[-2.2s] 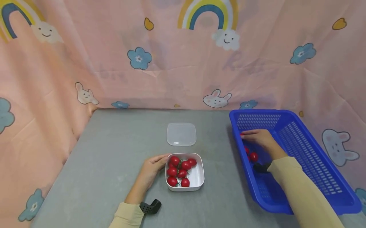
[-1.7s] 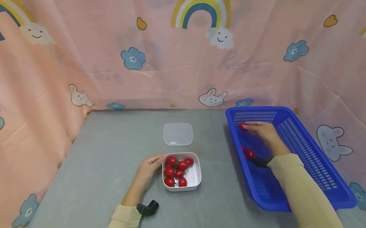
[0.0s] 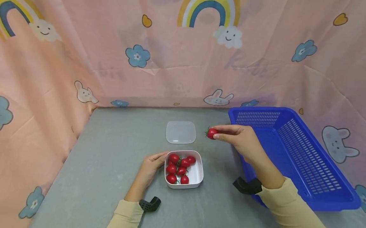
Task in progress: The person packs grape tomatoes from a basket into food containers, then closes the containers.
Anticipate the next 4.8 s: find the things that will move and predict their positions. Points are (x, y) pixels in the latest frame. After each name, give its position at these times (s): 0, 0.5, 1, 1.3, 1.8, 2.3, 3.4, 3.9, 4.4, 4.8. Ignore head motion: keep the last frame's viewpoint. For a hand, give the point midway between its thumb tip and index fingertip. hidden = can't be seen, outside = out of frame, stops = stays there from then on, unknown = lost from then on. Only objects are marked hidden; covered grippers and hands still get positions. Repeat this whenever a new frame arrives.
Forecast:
red grape tomato: (212, 134) (206, 141) (194, 151) (185, 161) (180, 169) (180, 172) (179, 177) stops
right hand: (218, 131) (212, 139) (199, 149) (189, 159) (184, 167) (184, 170) (186, 165) (202, 150) (237, 128) (251, 118)

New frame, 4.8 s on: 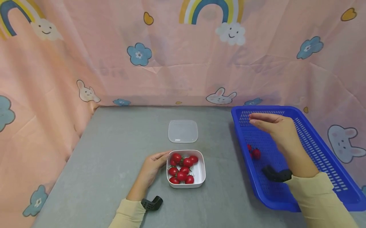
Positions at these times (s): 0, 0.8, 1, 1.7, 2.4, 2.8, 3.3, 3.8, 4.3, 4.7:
red grape tomato: hidden hidden hidden hidden (248, 128) (246, 124) (237, 125) (219, 136) (200, 148) (187, 159)
right hand: (254, 117) (249, 129) (248, 130) (247, 136) (250, 126) (251, 119) (241, 120) (222, 131) (205, 144) (190, 157)

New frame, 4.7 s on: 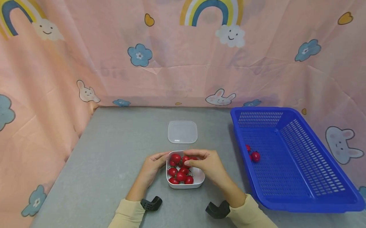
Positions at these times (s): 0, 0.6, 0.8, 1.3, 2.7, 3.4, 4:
red grape tomato: (186, 160) (182, 166) (181, 166) (178, 168) stops
right hand: (190, 157) (185, 162) (184, 162) (184, 163) (251, 126) (256, 133) (252, 142)

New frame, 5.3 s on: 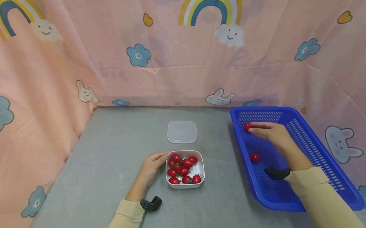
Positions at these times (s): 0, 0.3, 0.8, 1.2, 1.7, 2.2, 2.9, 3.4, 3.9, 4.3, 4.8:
red grape tomato: (248, 128) (243, 127) (229, 129) (214, 135) (199, 148) (187, 159) (180, 170) (180, 172) (179, 176) stops
right hand: (253, 127) (248, 125) (235, 127) (220, 134) (206, 146) (194, 157) (185, 169) (185, 171) (185, 172) (196, 159) (234, 134)

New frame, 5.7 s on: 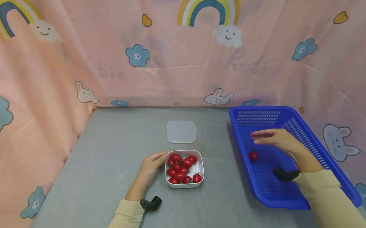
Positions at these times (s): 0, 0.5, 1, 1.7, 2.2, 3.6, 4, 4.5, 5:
red grape tomato: (253, 156) (253, 156) (253, 156) (255, 133) (238, 129) (193, 158) (187, 163) (185, 166) (185, 167)
right hand: (257, 137) (256, 148) (255, 154) (259, 130) (242, 125) (197, 156) (192, 161) (190, 162) (209, 150)

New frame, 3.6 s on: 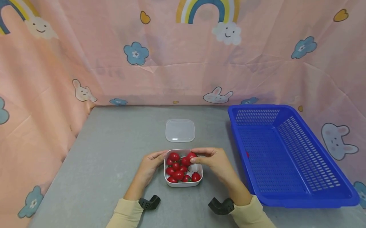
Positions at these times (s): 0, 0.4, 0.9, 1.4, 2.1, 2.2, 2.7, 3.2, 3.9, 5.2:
red grape tomato: (192, 157) (186, 162) (184, 165) stops
red grape tomato: (248, 155) (248, 155) (248, 155) (248, 155) (248, 155) (248, 155) (248, 155) (248, 155) (248, 154) (254, 140)
right hand: (196, 155) (191, 160) (189, 161) (208, 149) (248, 131) (251, 131) (254, 136) (252, 143) (249, 151) (257, 136)

